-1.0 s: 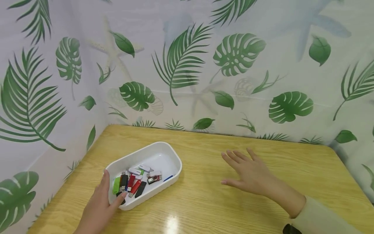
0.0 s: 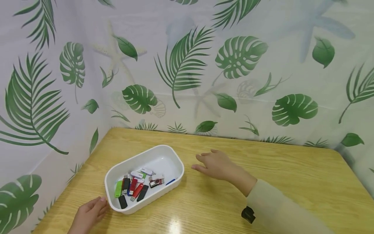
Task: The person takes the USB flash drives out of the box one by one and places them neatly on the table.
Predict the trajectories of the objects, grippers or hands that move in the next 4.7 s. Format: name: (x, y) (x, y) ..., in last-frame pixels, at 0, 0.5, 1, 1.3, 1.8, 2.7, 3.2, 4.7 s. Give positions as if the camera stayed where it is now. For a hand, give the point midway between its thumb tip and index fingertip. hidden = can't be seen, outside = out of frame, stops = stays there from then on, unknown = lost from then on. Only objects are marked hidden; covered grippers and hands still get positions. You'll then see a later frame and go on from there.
white plastic box: (144, 179) (144, 177) (145, 177) (148, 177) (159, 179) (180, 185) (193, 188) (206, 191)
left hand: (117, 191) (124, 191) (124, 190) (126, 187) (136, 186) (154, 187) (164, 188) (176, 189)
right hand: (199, 158) (190, 165) (192, 165) (194, 166) (204, 174) (224, 191) (237, 197) (249, 197)

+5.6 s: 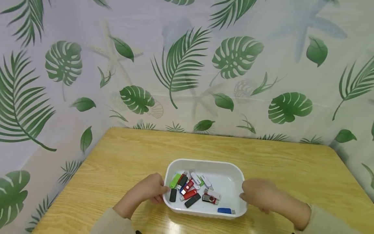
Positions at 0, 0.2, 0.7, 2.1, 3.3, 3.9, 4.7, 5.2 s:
plain white USB drive: (213, 194) (213, 194) (213, 194) hidden (226, 187) (246, 171) (258, 173) (258, 174)
right hand: (247, 192) (245, 187) (228, 184) (212, 189) (220, 178) (242, 161) (256, 162) (255, 163)

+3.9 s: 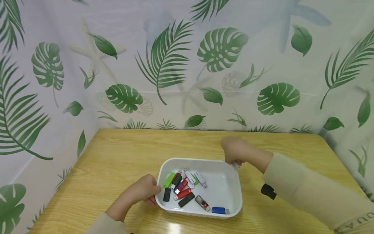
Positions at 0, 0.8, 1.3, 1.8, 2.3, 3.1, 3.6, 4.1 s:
plain white USB drive: (236, 165) (249, 166) (248, 167) (247, 167) (245, 164) stops
right hand: (232, 155) (247, 155) (247, 156) (246, 156) (245, 150) (237, 150) (228, 151) (219, 153)

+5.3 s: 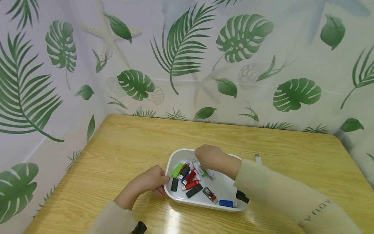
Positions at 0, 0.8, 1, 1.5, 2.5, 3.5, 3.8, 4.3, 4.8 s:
white swivel USB drive: (198, 168) hidden hidden hidden (205, 165) (233, 153) (245, 151) (264, 158) (273, 164)
right hand: (207, 160) (202, 164) (202, 164) (201, 165) (211, 161) (237, 151) (248, 150) (263, 153) (270, 157)

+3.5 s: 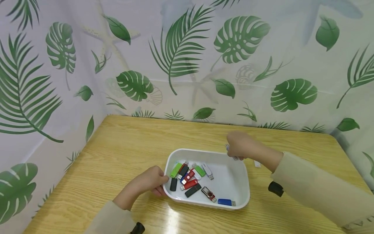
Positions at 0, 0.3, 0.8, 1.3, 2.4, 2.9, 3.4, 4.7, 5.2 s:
white swivel USB drive: (231, 153) (243, 151) (262, 157) (270, 163) (270, 164) (269, 162) stops
right hand: (235, 151) (246, 150) (261, 153) (268, 156) (268, 157) unknown

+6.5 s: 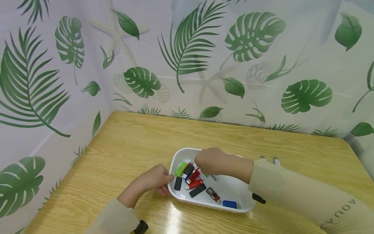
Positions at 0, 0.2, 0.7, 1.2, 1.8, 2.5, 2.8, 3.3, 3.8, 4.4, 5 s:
dark red swivel USB drive: (194, 176) (194, 176) (194, 176) hidden hidden (212, 175) (216, 171) (232, 167) (250, 160) (270, 161) (289, 166)
right hand: (207, 165) (204, 166) (197, 171) (194, 173) (199, 172) (209, 167) (215, 165) (232, 161) (250, 154) (269, 155) (285, 160)

